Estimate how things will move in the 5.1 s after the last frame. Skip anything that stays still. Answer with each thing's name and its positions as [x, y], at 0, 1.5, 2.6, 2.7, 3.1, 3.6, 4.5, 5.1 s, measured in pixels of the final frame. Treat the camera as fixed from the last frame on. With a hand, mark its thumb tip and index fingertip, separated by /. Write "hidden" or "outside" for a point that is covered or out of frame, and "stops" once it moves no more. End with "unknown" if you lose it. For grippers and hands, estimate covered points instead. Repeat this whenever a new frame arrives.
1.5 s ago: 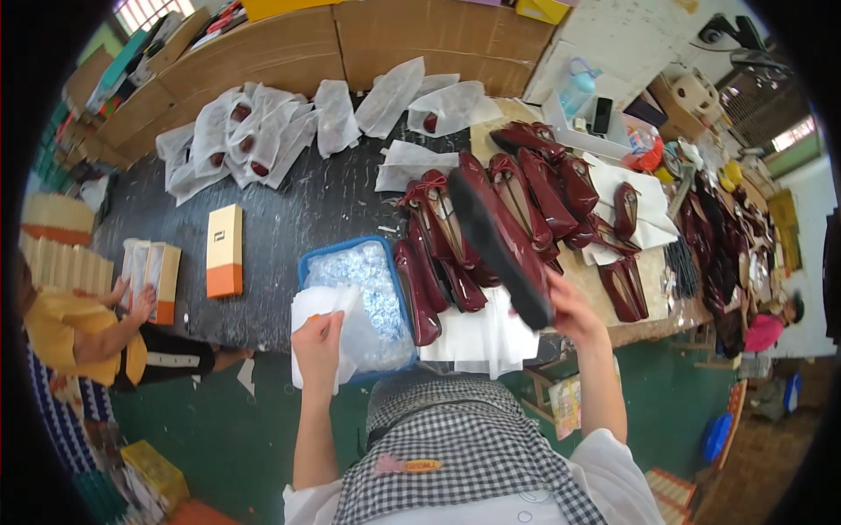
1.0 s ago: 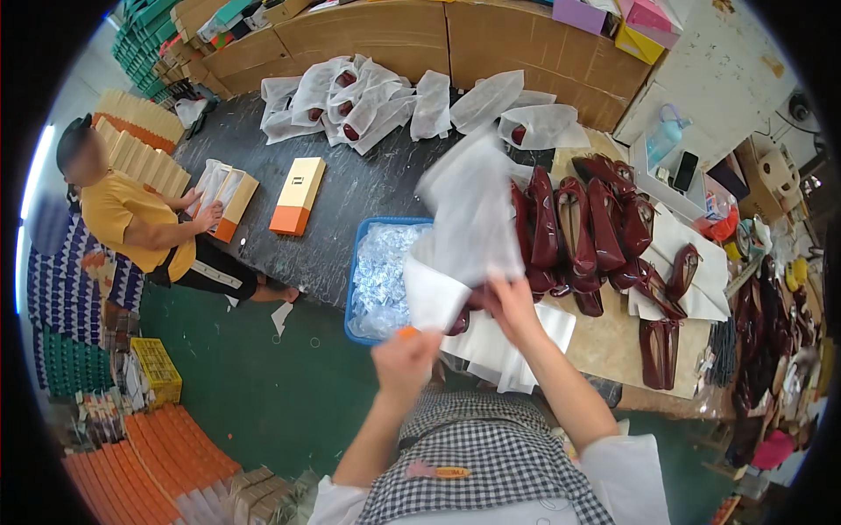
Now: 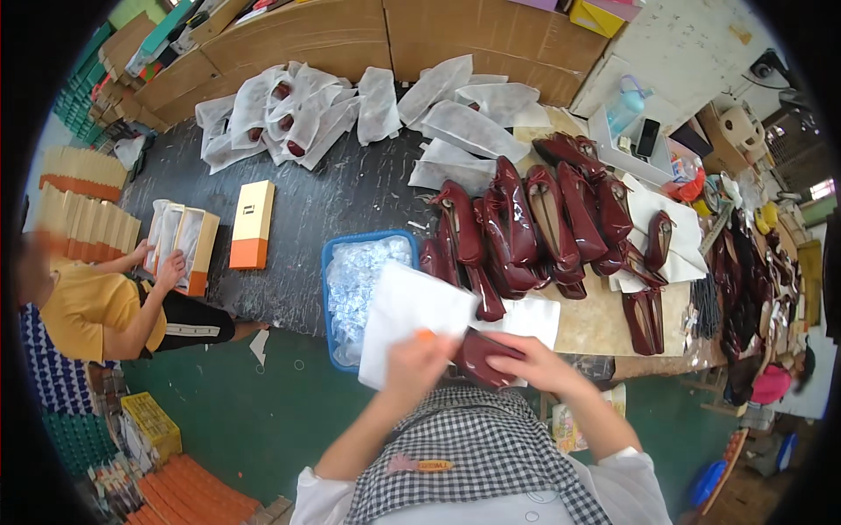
burgundy patent flat shoe: [476, 354] [493, 97] stops
burgundy patent flat shoe: [515, 210] [487, 288] [508, 245] stops
burgundy patent flat shoe: [549, 217] [549, 217] [534, 197] [522, 203] [449, 325] [463, 317] [455, 330] [438, 158]
bunch of white fabric shoe bags: [410, 322] [383, 317] [347, 294] [341, 298] [342, 278] [360, 247] [376, 256] [437, 152]
left hand: [445, 341]/[442, 342] [366, 316]/[362, 319] [365, 297]/[371, 301] [365, 298]/[368, 300] [353, 277]/[353, 270] [383, 270]/[382, 259] [440, 304]/[443, 283] [414, 322]/[410, 295]
right hand: [495, 357]/[484, 331] [559, 355]/[536, 321] [531, 236]/[544, 205] [540, 234]/[541, 210] [522, 349]/[492, 340] [519, 355]/[488, 361] [486, 373]/[473, 346] [456, 250]/[451, 225]

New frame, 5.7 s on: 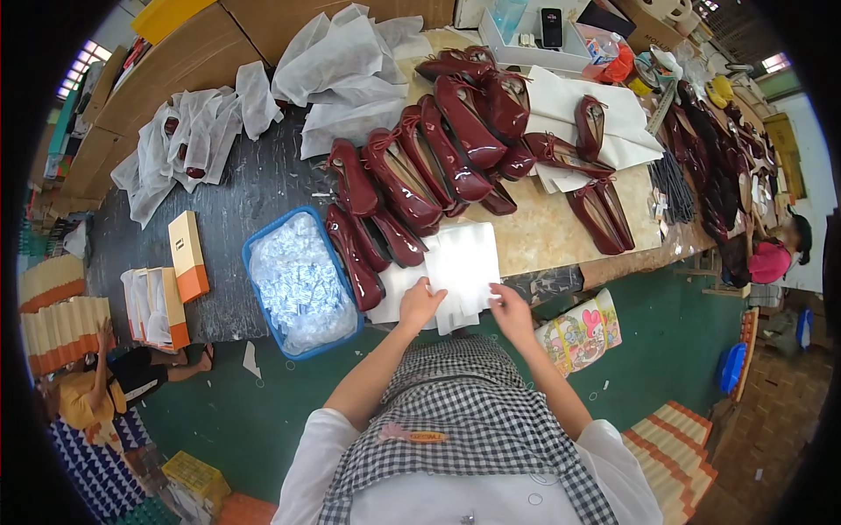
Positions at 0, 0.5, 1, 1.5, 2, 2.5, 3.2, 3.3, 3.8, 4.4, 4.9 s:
bunch of white fabric shoe bags: [457, 269] [460, 271] [465, 266] [464, 269] [463, 265] [463, 287] [448, 287] [439, 288] [248, 314] [184, 288] [224, 279]
left hand: [443, 292]/[429, 285] [456, 299]/[446, 282] [472, 292]/[471, 288] [467, 288]/[467, 281] [474, 274]/[458, 270] [467, 290]/[469, 292] [460, 310]/[458, 292] [450, 316]/[448, 299] [268, 313]/[278, 322] [238, 294]/[250, 304] [258, 283]/[259, 282]
right hand: [490, 302]/[493, 284] [489, 280]/[483, 259] [472, 273]/[482, 263] [472, 268]/[482, 266] [477, 298]/[478, 292] [489, 265]/[474, 242] [482, 295]/[476, 277] [470, 297]/[467, 280] [286, 285]/[289, 261] [253, 306]/[261, 294] [422, 214]/[422, 184]

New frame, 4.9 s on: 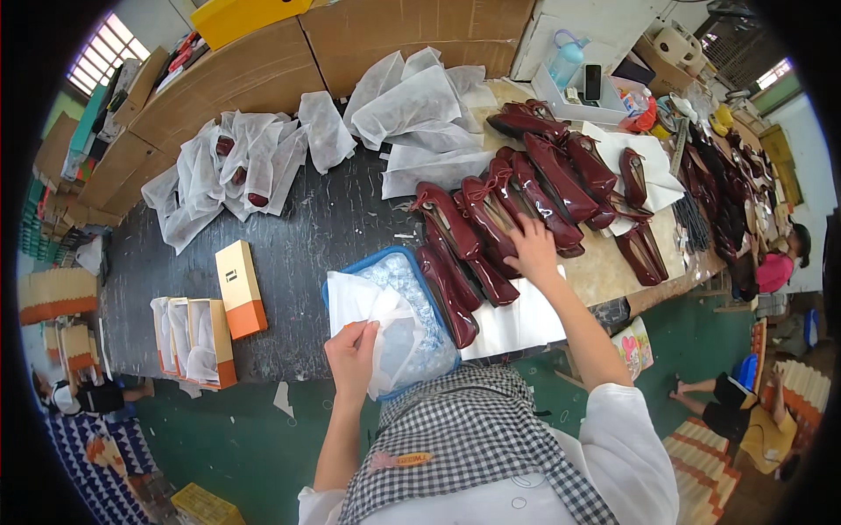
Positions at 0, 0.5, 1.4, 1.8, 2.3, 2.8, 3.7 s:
burgundy patent flat shoe: [494, 220] [520, 225] [404, 352] [358, 343] [198, 146] [198, 146] hidden
burgundy patent flat shoe: hidden [489, 235] [489, 235] [489, 235] [489, 235] [483, 229] [466, 279]
bunch of white fabric shoe bags: [372, 322] [370, 320] [343, 322] [311, 350] [325, 340] [339, 340] [375, 287]
left hand: [373, 325]/[370, 323] [372, 313]/[368, 312] [335, 307]/[332, 306] [337, 367]/[337, 374] [291, 334]/[307, 346] [353, 333]/[354, 333] [401, 314]/[393, 321]
right hand: [508, 258]/[510, 231] [568, 276]/[546, 256] [457, 379]/[449, 365] [355, 341]/[350, 334] [355, 321]/[357, 320] [500, 270]/[504, 255] [485, 316]/[482, 310]

